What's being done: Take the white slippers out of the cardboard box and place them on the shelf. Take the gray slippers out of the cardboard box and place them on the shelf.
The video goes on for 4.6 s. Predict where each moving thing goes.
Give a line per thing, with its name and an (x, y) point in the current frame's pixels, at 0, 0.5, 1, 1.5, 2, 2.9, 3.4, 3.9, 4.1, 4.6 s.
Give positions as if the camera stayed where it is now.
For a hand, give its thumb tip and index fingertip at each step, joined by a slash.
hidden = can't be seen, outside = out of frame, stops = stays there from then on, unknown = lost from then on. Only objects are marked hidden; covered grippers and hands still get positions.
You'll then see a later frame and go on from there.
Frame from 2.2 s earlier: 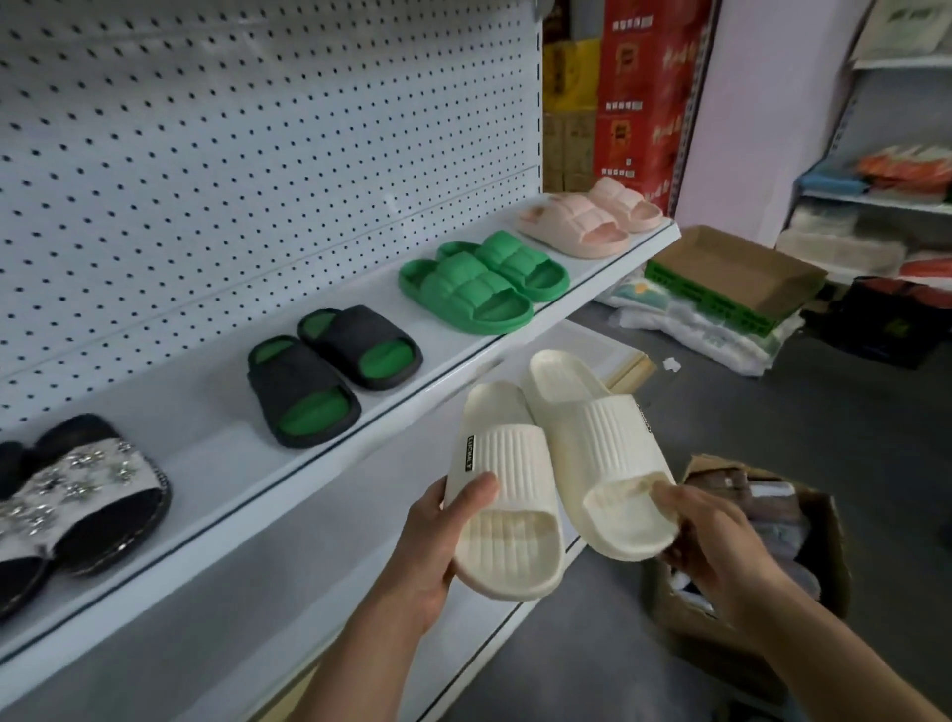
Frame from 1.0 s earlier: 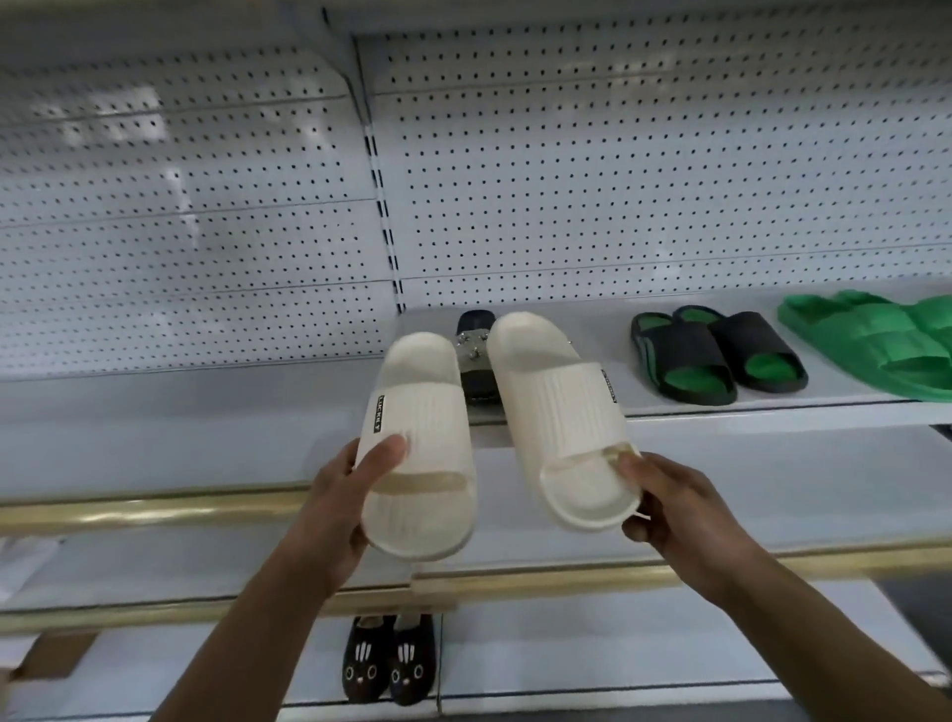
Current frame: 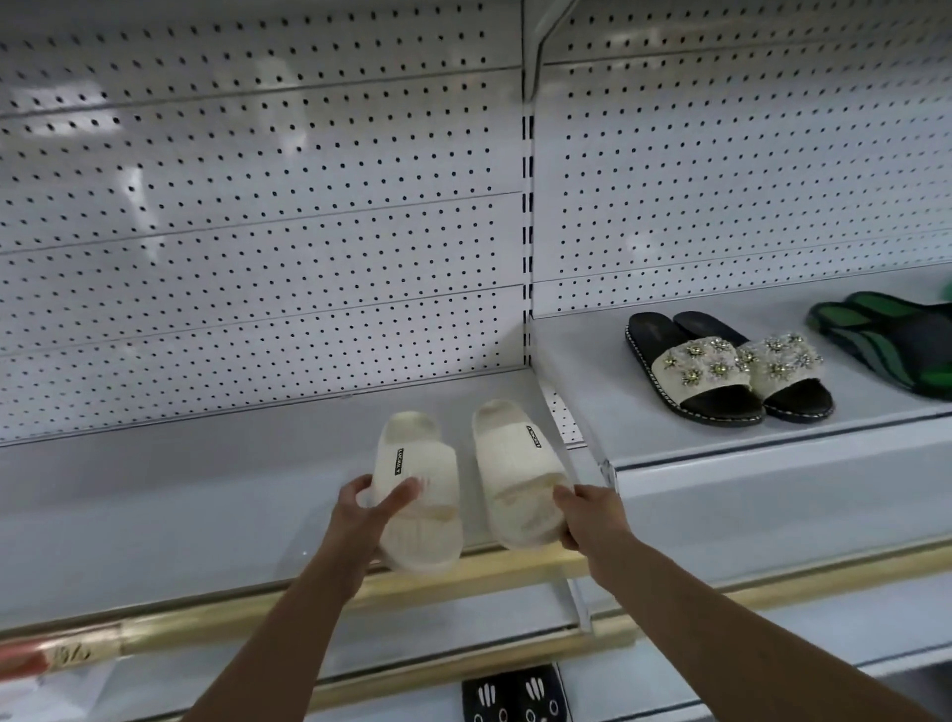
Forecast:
white ribbed slide slipper: (518, 469) (505, 449) (515, 453) (515, 453) hidden hidden hidden hidden hidden hidden
left hand: (417, 483)/(384, 475) (411, 475)/(388, 487) (490, 428)/(490, 428) (862, 428)/(858, 438) outside outside outside outside outside outside
right hand: (560, 497)/(555, 508) (549, 508)/(556, 479) (616, 518)/(591, 504) outside/(940, 496) outside outside outside outside outside outside

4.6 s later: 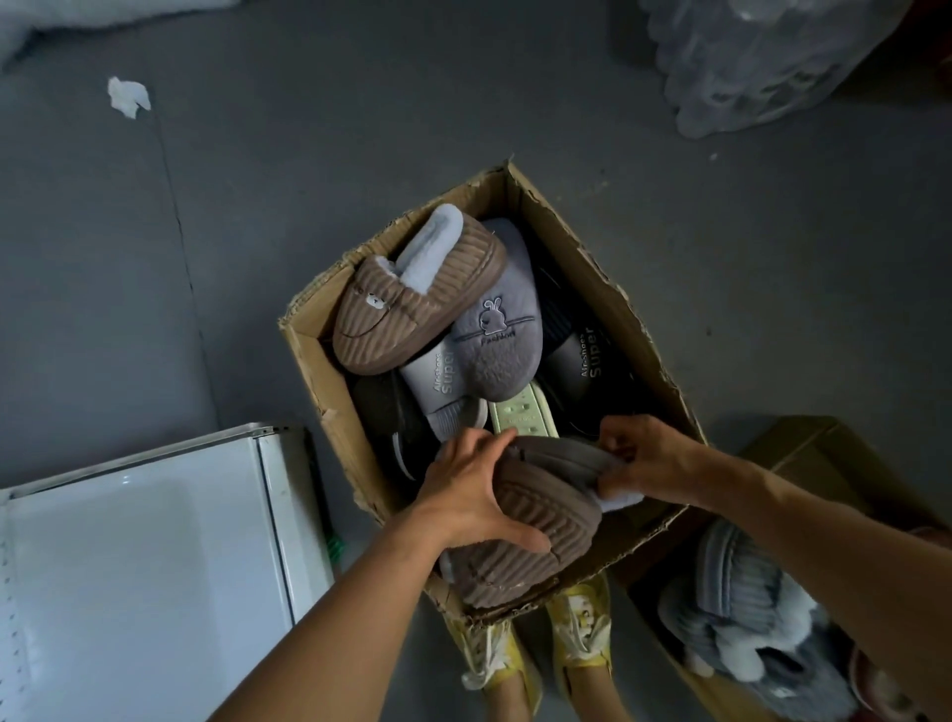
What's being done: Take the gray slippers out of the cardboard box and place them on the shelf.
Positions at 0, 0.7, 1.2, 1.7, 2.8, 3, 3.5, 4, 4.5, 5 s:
brown corduroy plush slipper: (521, 536) (545, 542) (553, 535) (492, 477) (403, 317) stops
purple-gray fuzzy slipper: (562, 462) (575, 471) (559, 457) (592, 392) (562, 234) (577, 233) (569, 250) stops
gray slide slipper with lettering: (442, 384) (442, 384) (442, 384) (442, 384) (442, 384) (442, 384) (442, 384) (438, 424) (420, 504) (360, 510)
light green slide slipper: (522, 415) (522, 415) (522, 415) (522, 415) (522, 415) (522, 415) (511, 460) (530, 495) (664, 613) (584, 692)
left hand: (547, 543)/(514, 424) (491, 409)/(489, 411) (565, 555)/(540, 467) (509, 472)/(459, 396) (349, 321)/(374, 338) (371, 370)/(389, 368) (458, 417)/(466, 430) (468, 459)/(472, 459) (458, 567)/(464, 545) (423, 575)/(433, 552)
right hand: (601, 491)/(604, 469) (542, 428)/(563, 448) (587, 487)/(577, 463) (630, 429)/(618, 402) (576, 315)/(595, 301) (597, 332)/(620, 329) (530, 473)/(561, 458) (551, 465)/(579, 477) (653, 500)/(685, 502) (646, 552)/(641, 464)

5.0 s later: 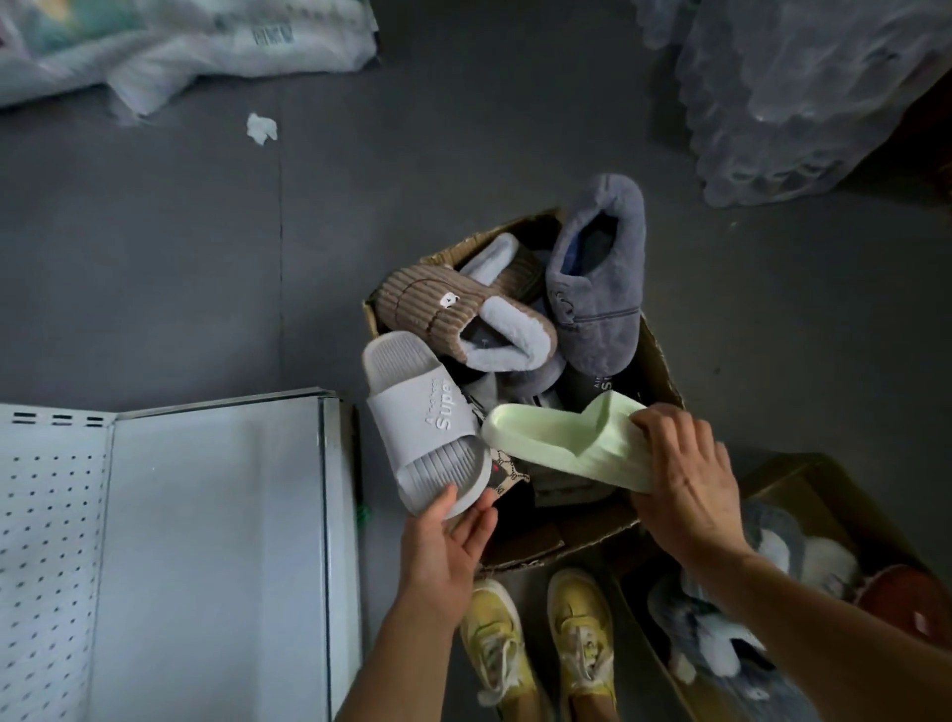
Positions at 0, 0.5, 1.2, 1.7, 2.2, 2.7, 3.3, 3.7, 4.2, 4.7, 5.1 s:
gray slide slipper with lettering: (425, 421) (357, 425) (248, 544) (270, 544) (304, 483) (363, 475) (316, 470) (237, 420) (453, 370) (469, 407) (481, 414)
gray slide slipper with lettering: (565, 488) (565, 488) (565, 488) (565, 488) (565, 488) (563, 473) (549, 446) (576, 431) (726, 334) (530, 348) (539, 332)
light green slide slipper: (580, 442) (533, 470) (459, 484) (464, 482) (402, 418) (431, 407) (435, 430) (431, 404) (569, 393) (508, 486) (508, 486)
left hand: (459, 491)/(466, 482) (412, 479)/(410, 470) (367, 521)/(396, 511) (384, 555)/(392, 547) (360, 494)/(371, 487) (401, 492)/(395, 483) (386, 508)/(370, 495) (354, 486)/(337, 470) (466, 445)/(462, 438) (510, 463)/(459, 400) (503, 400)/(499, 397)
right hand: (635, 502)/(637, 427) (612, 498)/(581, 424) (505, 498)/(478, 427) (558, 465)/(568, 396) (575, 524)/(569, 506) (598, 470)/(617, 457) (568, 463)/(573, 452) (601, 520)/(602, 489) (740, 427)/(759, 409) (550, 450)/(551, 422) (538, 440)/(531, 406)

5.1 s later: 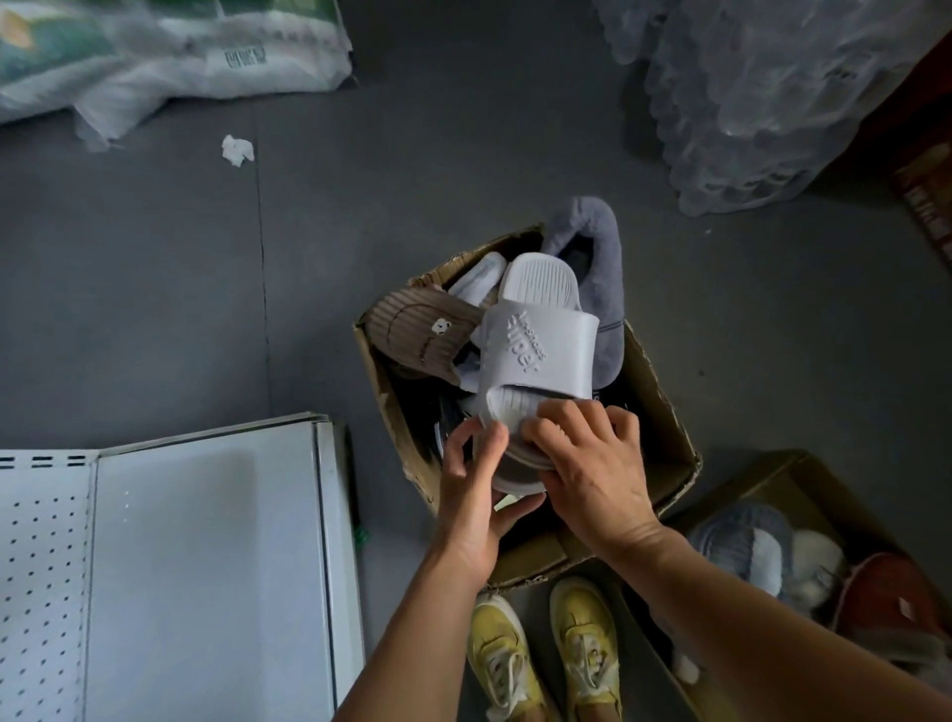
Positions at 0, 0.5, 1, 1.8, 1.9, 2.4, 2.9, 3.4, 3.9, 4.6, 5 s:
gray slide slipper with lettering: (513, 473) (571, 409) (575, 359) (588, 540) outside hidden hidden hidden hidden hidden hidden
gray slide slipper with lettering: (535, 354) (516, 335) (422, 357) (332, 613) outside hidden hidden hidden hidden hidden hidden
left hand: (506, 426)/(499, 420) (504, 420)/(508, 411) (412, 457)/(412, 433) outside outside unknown
right hand: (541, 461)/(533, 428) (604, 419)/(613, 404) (602, 435)/(595, 412) (674, 658)/(625, 591) outside unknown

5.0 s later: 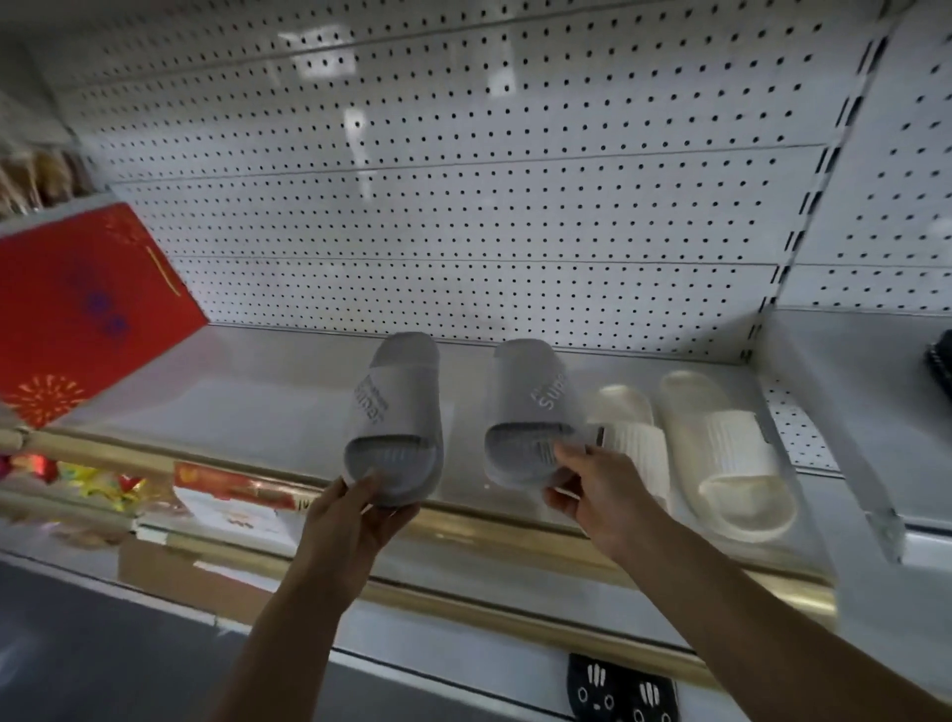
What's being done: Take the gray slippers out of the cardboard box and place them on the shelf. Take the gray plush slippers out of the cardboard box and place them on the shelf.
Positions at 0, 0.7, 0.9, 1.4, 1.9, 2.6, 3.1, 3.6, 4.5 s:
gray slide slipper with lettering: (533, 412) (511, 408) (500, 408) (496, 411) (496, 411) hidden hidden hidden hidden
gray slide slipper with lettering: (396, 418) (435, 415) (439, 420) (430, 415) (430, 415) hidden hidden hidden hidden
left hand: (381, 475)/(391, 470) (416, 467)/(407, 441) (415, 454)/(403, 441) (409, 425)/(420, 421) (616, 491)/(626, 494) outside unknown
right hand: (551, 451)/(547, 452) (518, 474)/(516, 461) (508, 474)/(501, 462) (506, 476)/(519, 457) (701, 614)/(689, 580) unknown

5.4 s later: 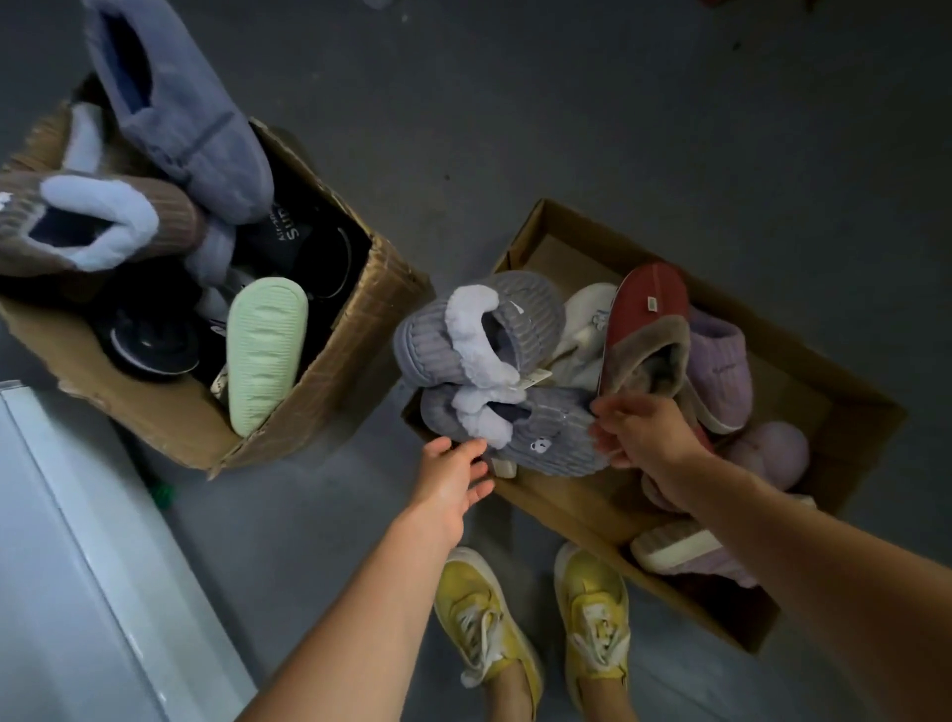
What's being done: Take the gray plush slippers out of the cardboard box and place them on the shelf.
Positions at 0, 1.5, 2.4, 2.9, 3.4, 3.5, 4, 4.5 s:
gray ribbed plush slipper: (518, 427) (415, 443) (375, 584) (250, 695) hidden hidden hidden hidden
gray ribbed plush slipper: (480, 330) (453, 338) (410, 383) (349, 531) (133, 681) outside hidden hidden
left hand: (485, 442)/(458, 436) (358, 448)/(360, 434) (209, 482)/(284, 460) (85, 602)/(176, 555) unknown
right hand: (606, 416)/(592, 414) (483, 312)/(499, 323) (427, 281)/(432, 305) (245, 584)/(319, 466) outside/(35, 488) unknown

